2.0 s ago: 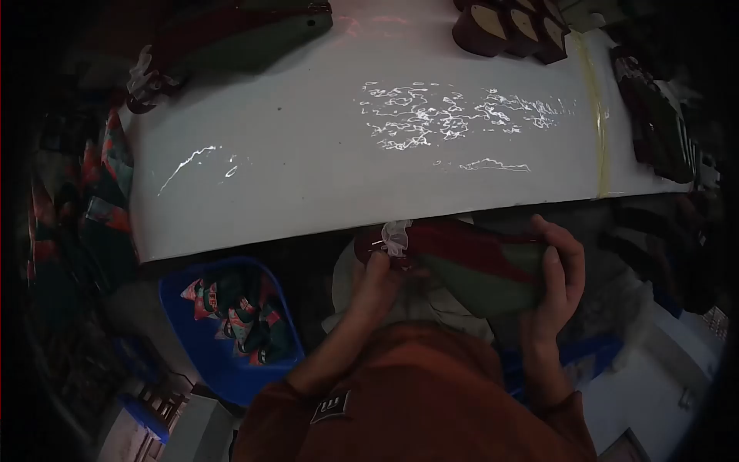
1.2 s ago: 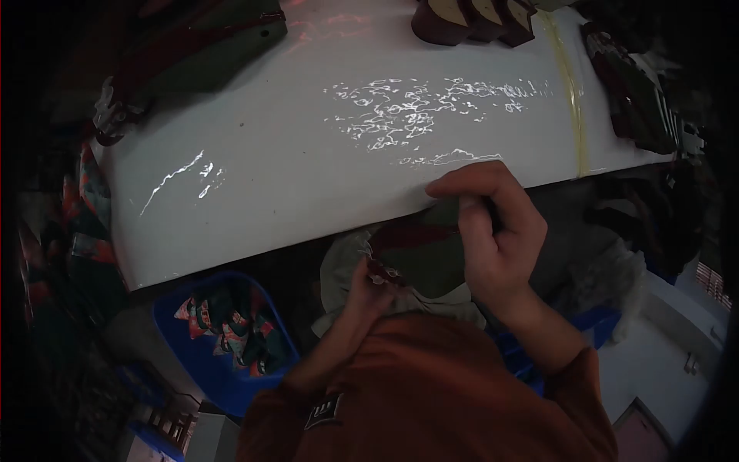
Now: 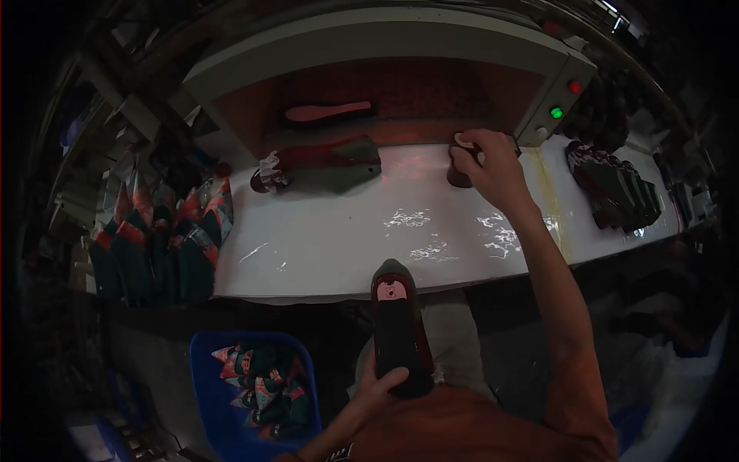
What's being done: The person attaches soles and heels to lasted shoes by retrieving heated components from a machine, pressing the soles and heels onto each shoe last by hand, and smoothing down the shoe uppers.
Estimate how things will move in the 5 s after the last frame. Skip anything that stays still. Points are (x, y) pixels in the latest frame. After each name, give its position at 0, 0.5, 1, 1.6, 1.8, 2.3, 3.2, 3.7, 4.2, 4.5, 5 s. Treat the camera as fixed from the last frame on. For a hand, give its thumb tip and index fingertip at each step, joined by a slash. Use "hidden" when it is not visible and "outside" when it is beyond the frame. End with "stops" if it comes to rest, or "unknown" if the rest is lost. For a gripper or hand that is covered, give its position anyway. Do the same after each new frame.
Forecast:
burgundy lace-trimmed shoe on green last: (398, 329) (406, 325) (414, 335) (413, 338) (412, 337) (413, 337) (404, 324) (478, 365) (616, 227) (661, 167) (624, 153)
burgundy block heel: (462, 167) (437, 183) (475, 238) (426, 313) (425, 310) (425, 314) (408, 364) (517, 319) (591, 272) hidden hidden
left hand: (405, 374)/(400, 339) (410, 367)/(388, 322) (422, 372)/(401, 332) (427, 373)/(402, 328) (426, 372)/(400, 328) (427, 374)/(401, 330) (415, 366)/(389, 301) (478, 412)/(479, 369) (441, 329)/(438, 303) (398, 313)/(390, 291) (296, 233)/(287, 222)
right hand: (462, 150)/(468, 138) (430, 192)/(423, 161) (487, 262)/(477, 226) (423, 327)/(420, 296) (420, 321)/(417, 291) (423, 321)/(414, 290) (405, 361)/(417, 297) (499, 366)/(495, 353) (636, 252)/(630, 244) (673, 178)/(673, 176) (652, 149)/(656, 147)

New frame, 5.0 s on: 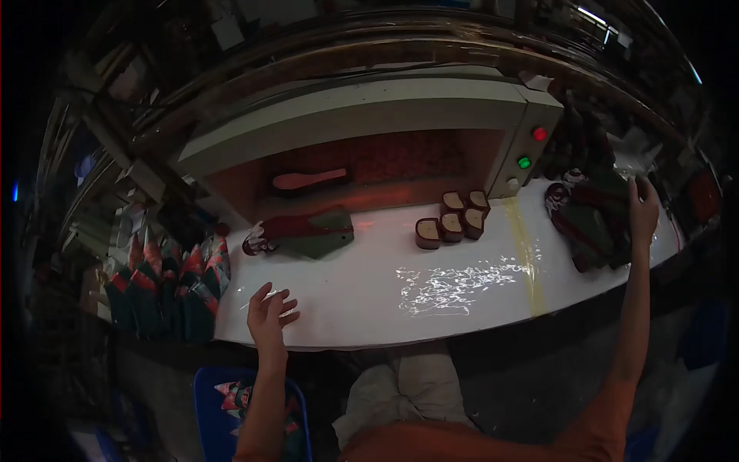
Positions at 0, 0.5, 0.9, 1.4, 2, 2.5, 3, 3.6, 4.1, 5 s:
burgundy lace-trimmed shoe on green last: (300, 233) (303, 237) (294, 249) (301, 281) (307, 314) (306, 313) (306, 310) (378, 388) (393, 395) (368, 399)
black shoe sole: (309, 179) (309, 179) (309, 179) (309, 179) (309, 179) (303, 180) (425, 242) (438, 369) (407, 413) (358, 414)
left hand: (276, 296)/(270, 285) (244, 239)/(265, 239) (231, 252)/(248, 241) (241, 261)/(258, 254) (241, 288)/(261, 279) (241, 286)/(261, 277) (240, 286)/(260, 276) (338, 351)/(369, 356) (350, 378)/(396, 381) (324, 393)/(331, 378)

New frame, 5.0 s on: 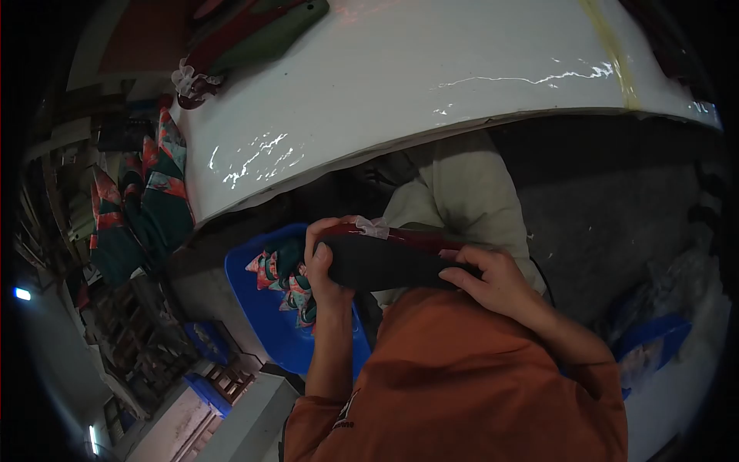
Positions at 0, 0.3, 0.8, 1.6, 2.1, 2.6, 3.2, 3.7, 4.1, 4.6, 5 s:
burgundy lace-trimmed shoe on green last: (395, 240) (397, 234) (395, 230) (383, 227) (381, 206) (397, 194) (417, 206) (447, 206) (567, 146) (459, 185) (392, 200)
black shoe sole: (387, 264) (386, 257) (382, 253) (388, 253) (393, 242) (411, 227) (451, 220) hidden hidden hidden hidden
left hand: (322, 250)/(333, 218) (320, 243)/(329, 214) (334, 243)/(335, 215) (388, 285)/(367, 208) (409, 267)/(385, 202) (397, 239)/(395, 200) (384, 230)/(350, 183) (399, 209)/(404, 178) (476, 126)/(514, 142) (396, 184)/(422, 187) (315, 209)/(340, 206)
right hand: (445, 274)/(456, 269) (442, 261)/(459, 256) (437, 247)/(456, 243) (382, 268)/(351, 105) (366, 220)/(326, 133) (430, 251)/(447, 181) (466, 213)/(452, 191) (582, 190)/(521, 156) (645, 128)/(651, 103) (489, 170)/(518, 146) (427, 185)/(447, 149)

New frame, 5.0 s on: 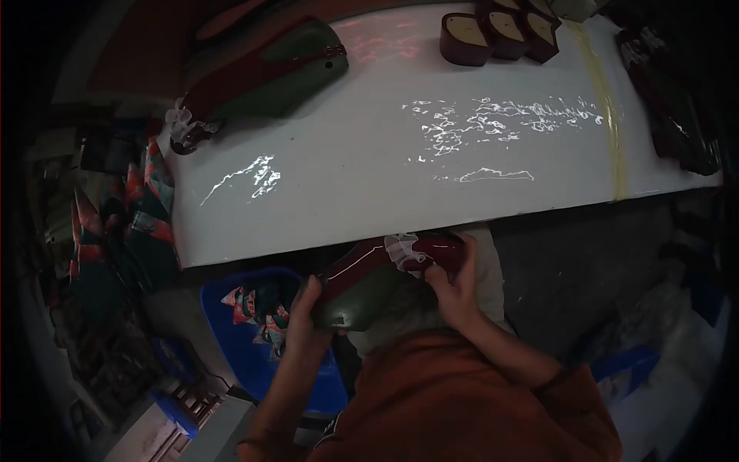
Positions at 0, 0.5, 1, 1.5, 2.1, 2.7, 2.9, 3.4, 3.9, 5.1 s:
burgundy lace-trimmed shoe on green last: (387, 277) (442, 292) (405, 303) (470, 275) (500, 255) (451, 287) (436, 325) (451, 298) (445, 294) (450, 292)
burgundy block heel: (464, 39) (464, 39) (464, 39) (464, 39) (464, 39) (464, 39) (464, 39) (464, 39) (464, 39) (486, 161)
left hand: (310, 279)/(333, 272) (393, 316)/(399, 314) (369, 255)/(379, 241) (392, 257)/(416, 233) (424, 266)/(437, 258) (332, 263)/(379, 245) (304, 317)/(354, 320) (441, 347)/(434, 280) (447, 320)/(432, 258) (441, 331)/(428, 265)
right hand: (422, 269)/(444, 232) (449, 250)/(469, 214) (400, 258)/(406, 236) (552, 276)/(543, 263) (565, 192)/(557, 183) (530, 266)/(522, 226) (547, 296)/(507, 238) (472, 317)/(465, 285) (485, 312)/(475, 274) (489, 173)/(479, 122)

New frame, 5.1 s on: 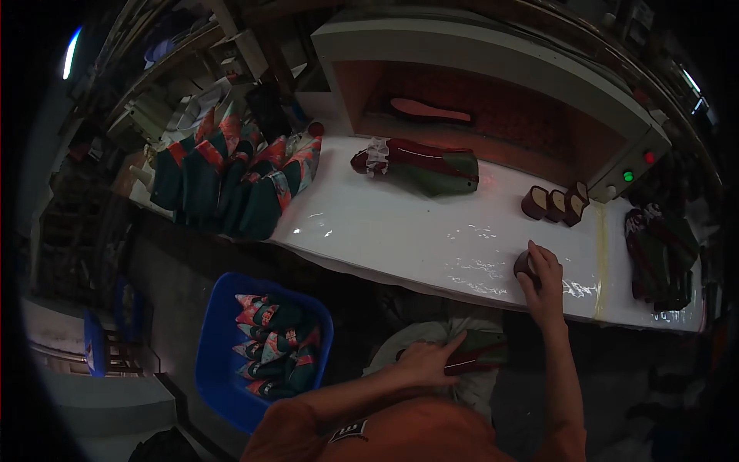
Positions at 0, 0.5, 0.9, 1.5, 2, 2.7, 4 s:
burgundy lace-trimmed shoe on green last: (471, 352) (463, 335) (462, 337) (461, 339) (460, 340) (457, 342) (455, 335)
burgundy block heel: (527, 267) (543, 260) (550, 253) (497, 326) (488, 319) (480, 330) (465, 352)
black shoe sole: hidden (461, 355) (462, 353) (465, 376) (467, 368) (464, 369) hidden
left hand: (454, 381)/(462, 331) (466, 360)/(461, 322) (463, 353)/(460, 327) (469, 362)/(458, 326) (470, 363)/(457, 322) (466, 366)/(456, 322) (472, 363)/(450, 310)
right hand: (526, 273)/(533, 242) (552, 250)/(554, 235) (544, 262)/(561, 237) (485, 336)/(514, 302) (479, 329)/(502, 298) (475, 335)/(495, 305) (479, 355)/(499, 311)

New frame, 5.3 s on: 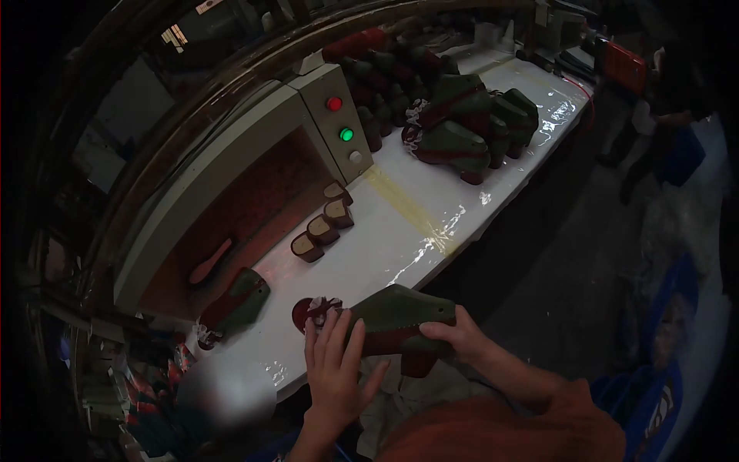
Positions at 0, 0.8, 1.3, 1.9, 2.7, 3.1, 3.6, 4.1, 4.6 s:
burgundy lace-trimmed shoe on green last: (381, 321) (480, 97) (446, 103) (446, 103) (446, 103) (446, 103) (446, 103) (446, 103) hidden
burgundy lace-trimmed shoe on green last: (233, 307) (233, 307) (234, 308) (229, 326) (247, 348) (261, 368) (262, 370) (271, 372) (352, 398)
burgundy lace-trimmed shoe on green last: hidden hidden hidden hidden (103, 209) (227, 317) stops
black shoe sole: (210, 261) (210, 261) (210, 261) (210, 261) (210, 261) (210, 261) (206, 263) (289, 300) (391, 349)
left hand: (374, 364)/(359, 323) (280, 369)/(252, 355) (192, 331)/(215, 331) (190, 359)/(198, 342) (200, 363)/(207, 351) (208, 378)/(218, 365) (207, 375)/(217, 364) (212, 380)/(223, 366) (297, 383)/(324, 376)
right hand: (422, 330)/(411, 313) (519, 75)/(514, 67) outside unknown

